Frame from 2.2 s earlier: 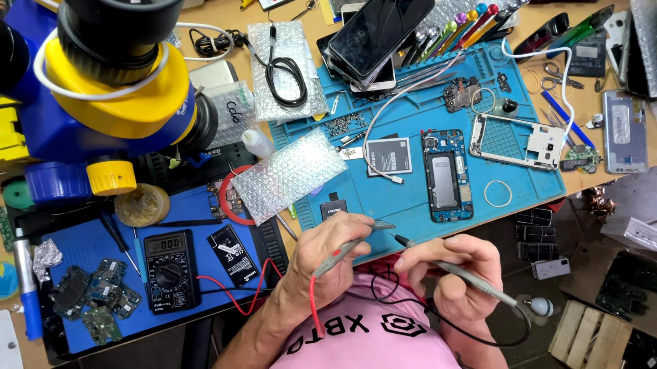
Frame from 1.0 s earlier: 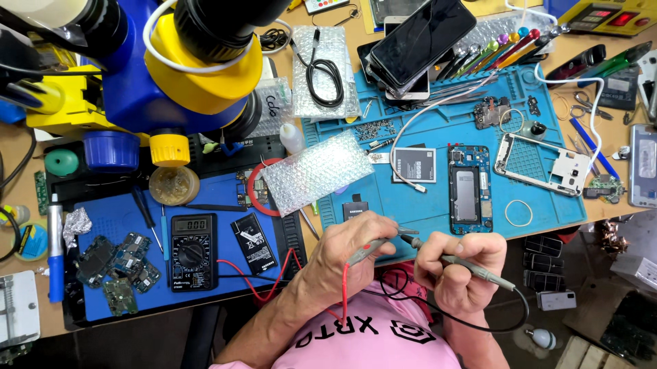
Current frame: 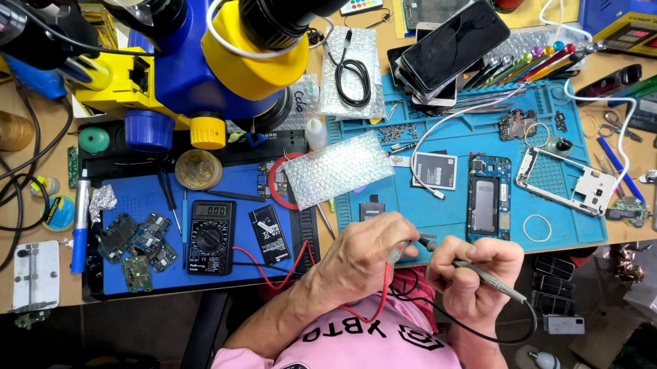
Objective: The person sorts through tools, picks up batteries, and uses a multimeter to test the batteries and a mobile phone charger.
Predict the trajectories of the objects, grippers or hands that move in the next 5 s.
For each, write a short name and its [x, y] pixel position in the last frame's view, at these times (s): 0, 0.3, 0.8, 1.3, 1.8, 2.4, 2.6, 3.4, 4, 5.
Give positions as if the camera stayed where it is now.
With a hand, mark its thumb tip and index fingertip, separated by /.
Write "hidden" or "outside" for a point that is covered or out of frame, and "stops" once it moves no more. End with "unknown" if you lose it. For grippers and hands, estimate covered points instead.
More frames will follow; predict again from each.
red multimeter probe: [396, 252] [395, 249] [397, 245] [370, 195] [270, 254] [256, 259] [255, 264] [217, 290] [185, 297] [203, 327]
black multimeter probe: [478, 272] [476, 271] [476, 270] [438, 238] [409, 236] [373, 269] [321, 260] [300, 248] [294, 247] [304, 267]
black phone battery with white print: [269, 235] [269, 235] [269, 235] [269, 235] [268, 228] [279, 243] [290, 245] [268, 253] [253, 248] [251, 258]
left hand: [419, 243]/[411, 242] [418, 241]/[411, 240] [419, 238]/[411, 238] [391, 195]/[393, 192] [289, 253]/[271, 239] [302, 275]/[257, 232] [290, 282]/[265, 233] [237, 267]/[246, 254] [202, 269]/[226, 264] [228, 301]/[229, 279]
right hand: [468, 277]/[475, 257] [468, 278]/[474, 257] [463, 275]/[471, 254] [414, 242]/[411, 227] [387, 239]/[388, 225] [348, 269]/[350, 244] [295, 279]/[291, 240] [266, 264]/[281, 247] [257, 252]/[262, 243] [270, 270]/[274, 253]

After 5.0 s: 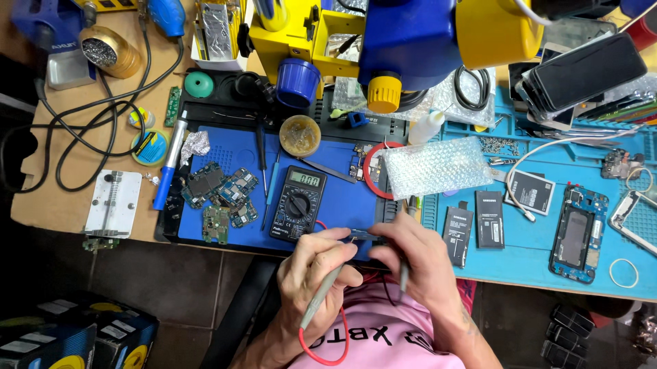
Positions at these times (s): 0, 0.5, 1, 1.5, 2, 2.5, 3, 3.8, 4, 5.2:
red multimeter probe: [323, 290] [318, 297] [317, 298] [324, 303] [337, 302] [334, 302] [301, 279] [294, 236] [303, 238] [342, 229]
black multimeter probe: [407, 256] [421, 295] [423, 297] [414, 304] [414, 302] [416, 299] [416, 279] [425, 249] [426, 245] [408, 311]
left hand: [355, 270]/[351, 249] [354, 279]/[351, 253] [353, 278]/[349, 257] [363, 281]/[353, 258] [364, 263]/[358, 261] [372, 277]/[359, 260] [344, 269]/[343, 249] [316, 231]/[300, 211] [317, 228]/[307, 211] [362, 225]/[360, 226]
right hand: [374, 251]/[372, 236] [392, 296]/[404, 282] [387, 280]/[398, 299] [377, 286]/[389, 294] [377, 289]/[387, 288] [380, 290]/[388, 288] [384, 272]/[395, 278] [392, 247]/[385, 244] [393, 243]/[385, 240] [369, 277]/[377, 268]

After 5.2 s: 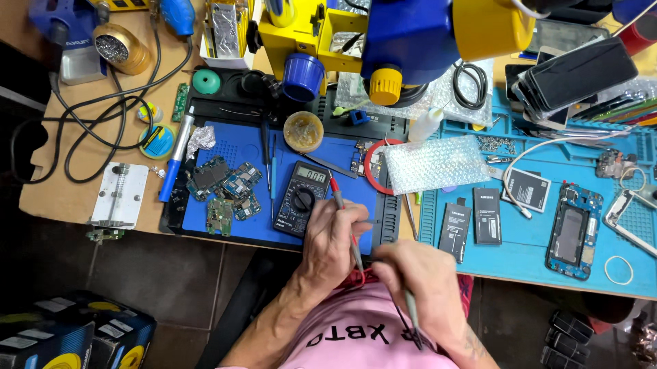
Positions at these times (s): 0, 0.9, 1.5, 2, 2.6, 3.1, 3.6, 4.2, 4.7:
red multimeter probe: [346, 220] [292, 214] [290, 214] [296, 207] [304, 228] [314, 265] [316, 271] [328, 273] [330, 279]
black multimeter probe: [410, 299] [393, 251] [392, 257] [390, 254] [394, 247] [392, 253] [393, 255] [446, 271] [422, 300]
left hand: [365, 217]/[364, 217] [295, 205]/[303, 208] [305, 194]/[296, 209] [294, 195]/[300, 202] [330, 218]/[338, 200] [352, 250]/[345, 234] [354, 245]/[347, 236] [366, 250]/[354, 237] [367, 249]/[356, 240]
right hand: [372, 266]/[379, 259] [376, 234]/[370, 223] [375, 233]/[368, 226] [367, 235]/[368, 228] [373, 225]/[365, 219] [374, 225]/[366, 220] [378, 229]/[366, 219] [424, 252]/[429, 248] [394, 270]/[395, 293]

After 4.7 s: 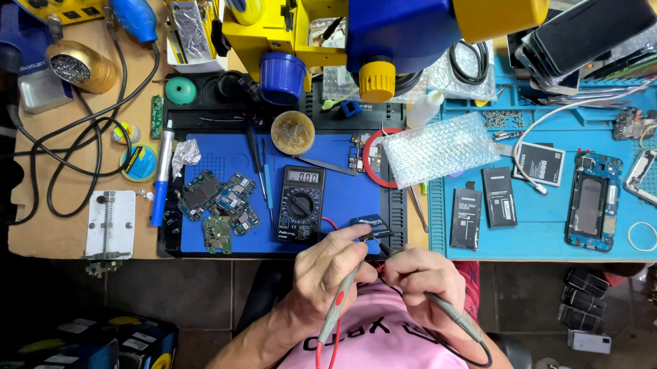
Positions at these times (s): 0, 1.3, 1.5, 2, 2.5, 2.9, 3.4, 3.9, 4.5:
red multimeter probe: [342, 294] [342, 293] [345, 295] [347, 296] [349, 297] [342, 301] [344, 297] [331, 286] [329, 286]
black multimeter probe: [441, 304] [435, 305] [435, 305] [434, 307] [432, 310] [432, 309] [431, 312] [452, 286] [432, 271]
left hand: [376, 256]/[364, 249] [379, 262]/[364, 252] [378, 260]/[366, 253] [377, 261]/[367, 253] [379, 265]/[368, 253] [376, 272]/[364, 250] [378, 263]/[364, 253] [364, 247]/[360, 241] [360, 245]/[360, 243]
right hand: [408, 275]/[412, 298] [398, 273]/[406, 300] [399, 274]/[404, 300] [397, 275]/[401, 295] [394, 277]/[400, 299] [397, 274]/[403, 300] [395, 275]/[403, 303] [430, 263]/[423, 272] [410, 258]/[412, 248]

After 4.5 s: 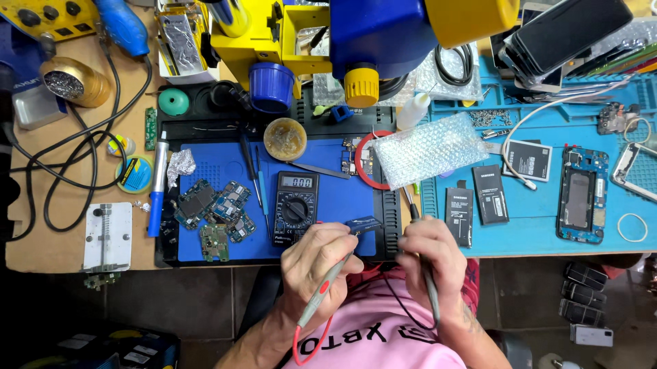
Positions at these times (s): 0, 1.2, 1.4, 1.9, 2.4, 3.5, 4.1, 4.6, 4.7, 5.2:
red multimeter probe: [324, 286] [339, 293] [342, 295] [337, 299] [334, 244] [471, 250] [548, 197] [540, 201] [550, 207] [555, 210]
black multimeter probe: [426, 269] [422, 300] [423, 298] [416, 297] [443, 329] [544, 244] [617, 250] [585, 226] [586, 225] [604, 241]
black phone battery with white print: [362, 224] [359, 227] [359, 227] [359, 228] [363, 220] [364, 210] stops
opened blue phone chassis: [583, 194] [583, 194] [583, 194] [583, 194] [583, 194] [583, 194] [581, 194] [559, 187] [564, 187] [604, 185]
white charging cable: [521, 122] [521, 122] [521, 122] [521, 122] [521, 122] [521, 122] [533, 106] [539, 124] [549, 123] [576, 125]
left hand: [353, 245]/[353, 243] [366, 257]/[357, 248] [370, 261]/[360, 249] [358, 254]/[357, 249] [346, 218]/[344, 215] [488, 233]/[489, 225] [555, 188]/[548, 196] [556, 199]/[541, 208] [565, 203]/[548, 213] [577, 207]/[577, 218]
right hand: [404, 256]/[405, 246] [379, 280]/[411, 288] [381, 275]/[410, 287] [376, 270]/[404, 289] [416, 294]/[408, 296] [527, 237]/[520, 224] [604, 231]/[605, 226] [565, 222]/[564, 210] [563, 223]/[562, 211] [579, 217]/[569, 214]

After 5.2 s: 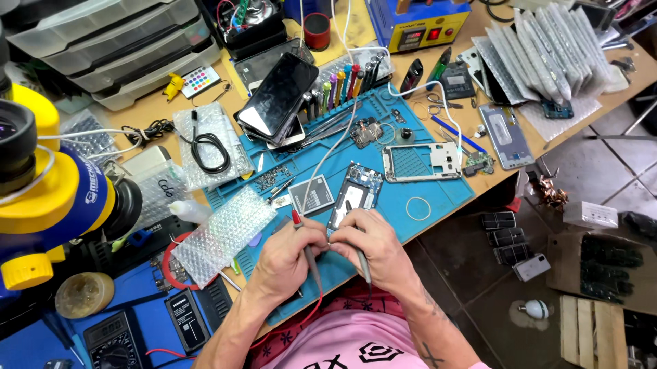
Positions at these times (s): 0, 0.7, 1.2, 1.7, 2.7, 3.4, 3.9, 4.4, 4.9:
red multimeter probe: [307, 249] [324, 261] [301, 234] [304, 230] [304, 224] [302, 228] [302, 222] stops
black multimeter probe: [359, 251] [386, 233] [359, 233] [364, 218] stops
opened blue phone chassis: [355, 199] [354, 206] [349, 201] [365, 214] stops
white charging cable: [326, 157] [321, 155] [301, 155] [307, 163] [295, 164] stops
left hand: [322, 237]/[326, 246] [329, 244]/[340, 241] [309, 222]/[305, 231] [316, 219]/[313, 228] [306, 214]/[304, 225] [310, 214]/[310, 220] [310, 214]/[303, 225] [317, 216]/[308, 223] [319, 216]/[308, 224]
right hand: [330, 244]/[329, 241] [359, 248]/[359, 228] [332, 241]/[343, 223] [327, 243]/[342, 219] [336, 235]/[339, 213] [333, 223]/[341, 217] [334, 238]/[339, 213] [335, 236]/[333, 210] [334, 236]/[332, 213]

